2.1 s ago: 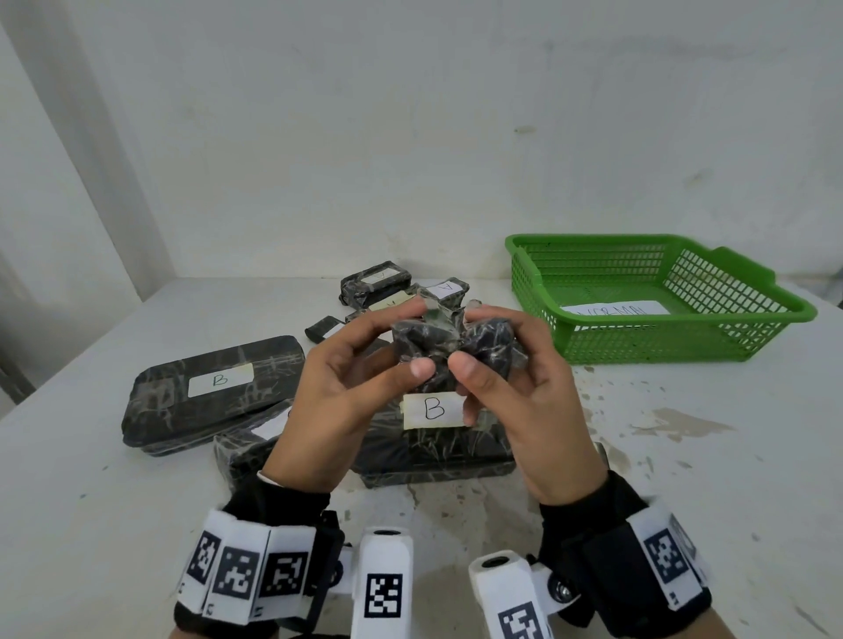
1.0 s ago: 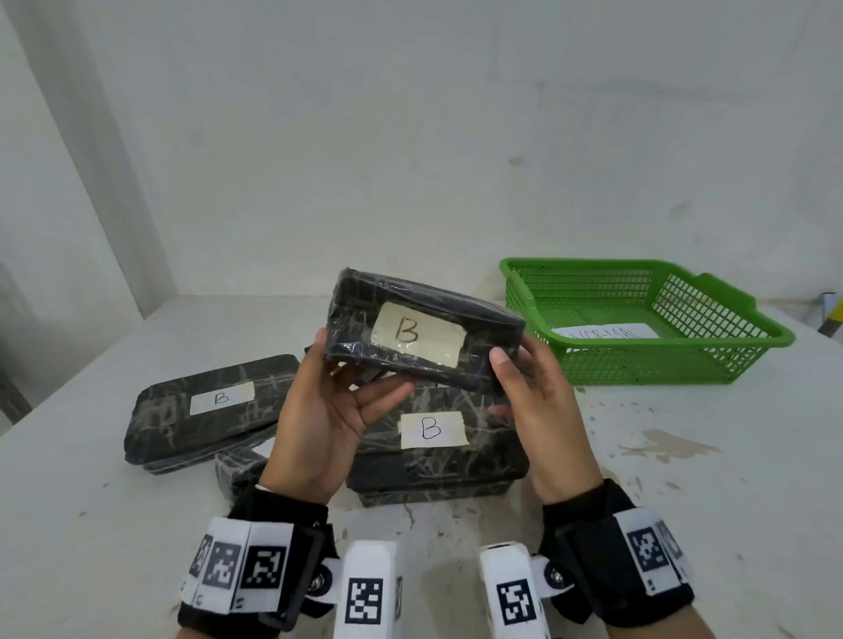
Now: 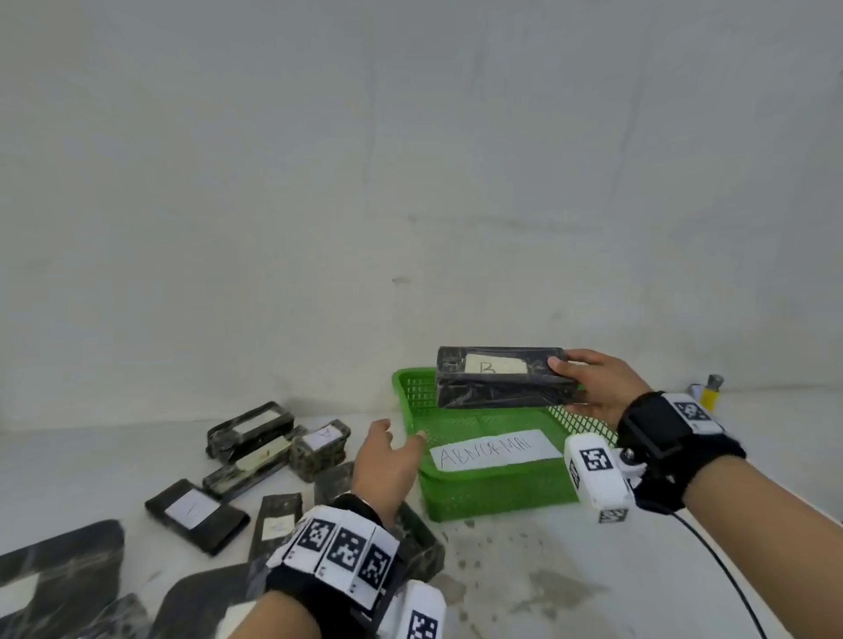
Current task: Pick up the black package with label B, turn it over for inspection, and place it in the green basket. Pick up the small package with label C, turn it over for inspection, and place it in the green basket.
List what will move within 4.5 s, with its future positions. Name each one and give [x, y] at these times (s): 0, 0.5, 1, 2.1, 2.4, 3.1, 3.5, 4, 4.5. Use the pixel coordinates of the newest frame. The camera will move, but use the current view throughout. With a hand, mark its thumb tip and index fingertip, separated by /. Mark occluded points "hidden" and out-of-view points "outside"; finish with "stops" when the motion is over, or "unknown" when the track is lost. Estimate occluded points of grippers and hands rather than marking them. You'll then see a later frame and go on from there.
long black package labeled B: [506, 377] [461, 409] [450, 417] [456, 426] stops
small dark package with cream label C: outside outside outside outside outside [284, 610] [291, 616] outside outside
left hand: [421, 432]/[392, 419] [421, 455]/[416, 423] [425, 457]/[417, 427] [337, 614]/[351, 618] outside [254, 586]/[283, 536] [256, 620]/[282, 556] [261, 618]/[264, 613] outside/[259, 629]
right hand: [547, 360]/[553, 356] [491, 381]/[500, 387] [492, 411]/[502, 415] [454, 623]/[462, 615] outside [308, 619]/[309, 575] [326, 578]/[328, 574] [316, 603]/[317, 607] [315, 623]/[320, 624]

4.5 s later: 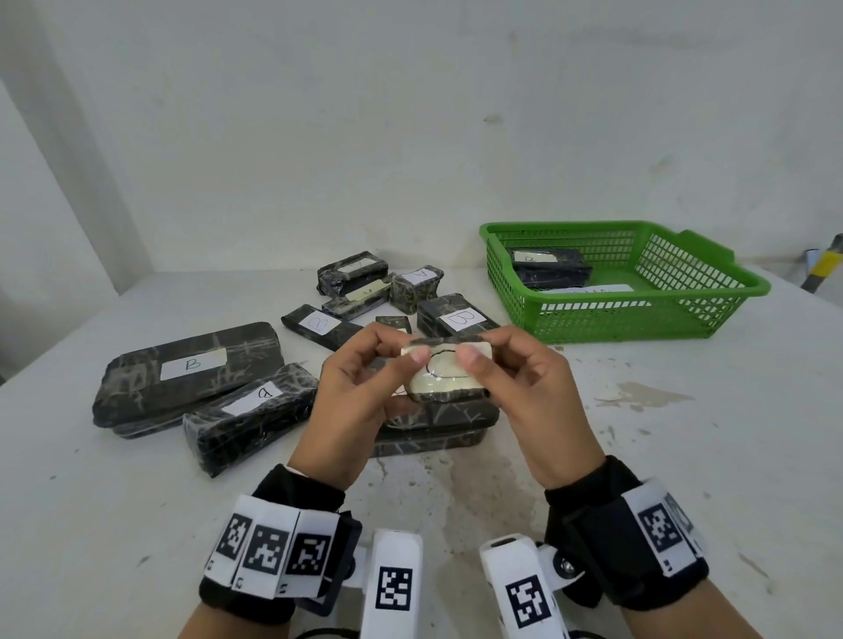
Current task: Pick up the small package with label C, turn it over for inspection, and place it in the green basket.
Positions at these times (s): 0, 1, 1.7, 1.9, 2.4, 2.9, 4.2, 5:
small dark package with cream label C: [447, 369] [449, 369] [455, 377] [452, 374] [442, 342] [452, 343] [446, 362] [428, 304]
left hand: [431, 362]/[419, 357] [427, 365]/[427, 345] [445, 368]/[425, 368] [433, 366]/[424, 359] [418, 349]/[413, 332] [436, 350]/[418, 332] [423, 338]/[413, 369] [403, 289]/[405, 284]
right hand: [465, 354]/[466, 359] [463, 364]/[470, 351] [466, 343]/[476, 366] [470, 356]/[474, 359] [477, 344]/[470, 329] [481, 349]/[464, 325] [484, 345]/[456, 338] [460, 274]/[435, 289]

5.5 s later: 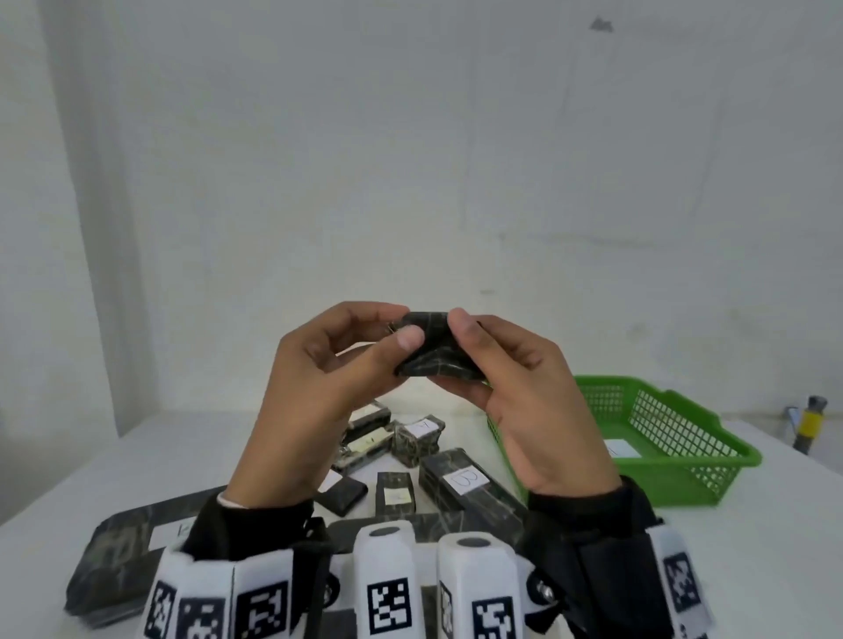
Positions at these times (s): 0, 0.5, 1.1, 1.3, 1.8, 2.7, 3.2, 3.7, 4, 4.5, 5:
small dark package with cream label C: [439, 344] [444, 338] [440, 342] [435, 346] [434, 364] [421, 354] [424, 361] [423, 367] [417, 356] stops
left hand: [418, 345]/[413, 325] [426, 369]/[418, 327] [397, 328]/[406, 307] [394, 338]/[417, 316] [407, 348]/[418, 358] [396, 376]/[409, 332] [397, 354]/[400, 366] [407, 376]/[409, 365] [409, 377]/[402, 328] [391, 344]/[389, 347] [394, 333]/[393, 350]
right hand: [468, 320]/[429, 328] [474, 333]/[439, 322] [442, 374]/[446, 319] [436, 392]/[439, 309] [453, 352]/[436, 352] [422, 360]/[426, 326] [440, 342]/[428, 342] [437, 361]/[432, 355] [425, 380]/[435, 313] [438, 354]/[432, 300] [451, 343]/[434, 314]

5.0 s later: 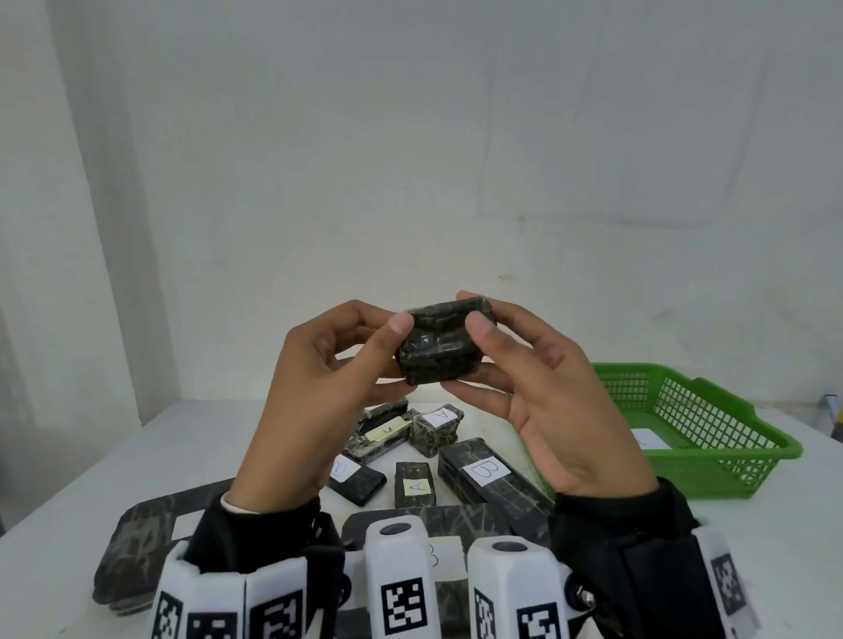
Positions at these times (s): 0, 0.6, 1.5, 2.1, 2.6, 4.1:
small dark package with cream label C: [443, 340] [451, 352] [460, 356] [457, 348] [448, 342] [456, 344]
left hand: [416, 322]/[415, 341] [429, 328]/[427, 345] [454, 366]/[441, 346] [438, 332]/[431, 344] [415, 356]/[422, 319] [433, 340]/[431, 335]
right hand: [478, 333]/[457, 302] [479, 324]/[471, 338] [486, 315]/[500, 358] [465, 339]/[464, 337] [505, 301]/[464, 301] [488, 317]/[447, 333]

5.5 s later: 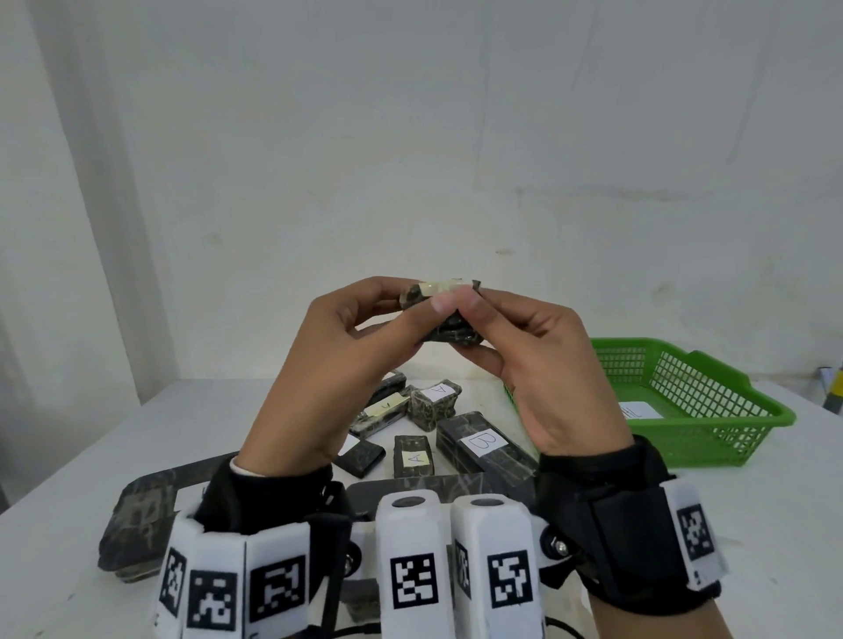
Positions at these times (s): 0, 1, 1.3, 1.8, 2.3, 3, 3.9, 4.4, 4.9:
small dark package with cream label C: [444, 311] [437, 311] [439, 306] [448, 322] [461, 322] [450, 321] [468, 312] [517, 319] [587, 352]
left hand: [451, 298]/[447, 301] [412, 273]/[418, 277] [427, 297]/[423, 280] [442, 305]/[434, 298] [444, 313]/[447, 304] [427, 299]/[436, 314] [447, 325]/[447, 271] [520, 347]/[498, 299] [539, 397]/[513, 392]
right hand: [473, 299]/[447, 289] [449, 335]/[442, 273] [468, 285]/[451, 254] [477, 284]/[442, 291] [478, 288]/[456, 289] [466, 307]/[437, 288] [507, 275]/[481, 302] [558, 312]/[529, 289] [600, 344]/[607, 349]

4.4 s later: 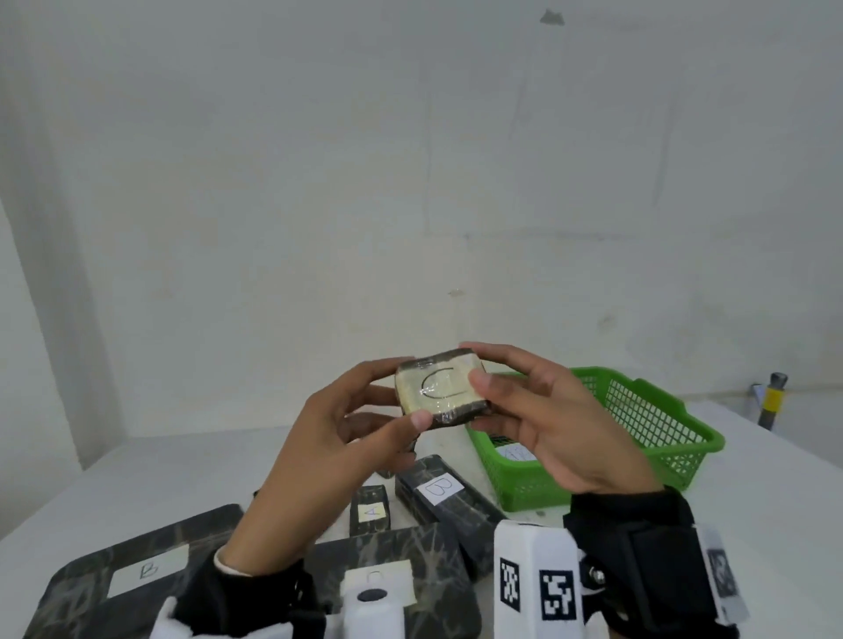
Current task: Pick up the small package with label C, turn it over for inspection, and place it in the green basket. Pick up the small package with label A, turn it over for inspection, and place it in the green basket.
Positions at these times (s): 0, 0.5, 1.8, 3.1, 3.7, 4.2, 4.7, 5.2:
small dark package with cream label C: [443, 387] [536, 390] [503, 443] hidden hidden [481, 433] hidden hidden
small camouflage box with white label A: [394, 448] [394, 448] [394, 448] [389, 450] [366, 432] [341, 390] [380, 383] [386, 379]
left hand: [443, 417]/[426, 367] [492, 439]/[470, 433] [496, 456]/[490, 447] [298, 423]/[301, 428] [345, 395]/[348, 395] [319, 364]/[333, 368] [352, 363]/[371, 358] [361, 365]/[380, 373]
right hand: [481, 377]/[460, 350] [547, 382]/[554, 386] [526, 439]/[525, 435] [396, 443]/[403, 445] [376, 421]/[377, 402] [370, 384]/[366, 383] [408, 357]/[396, 362] [420, 350]/[406, 367]

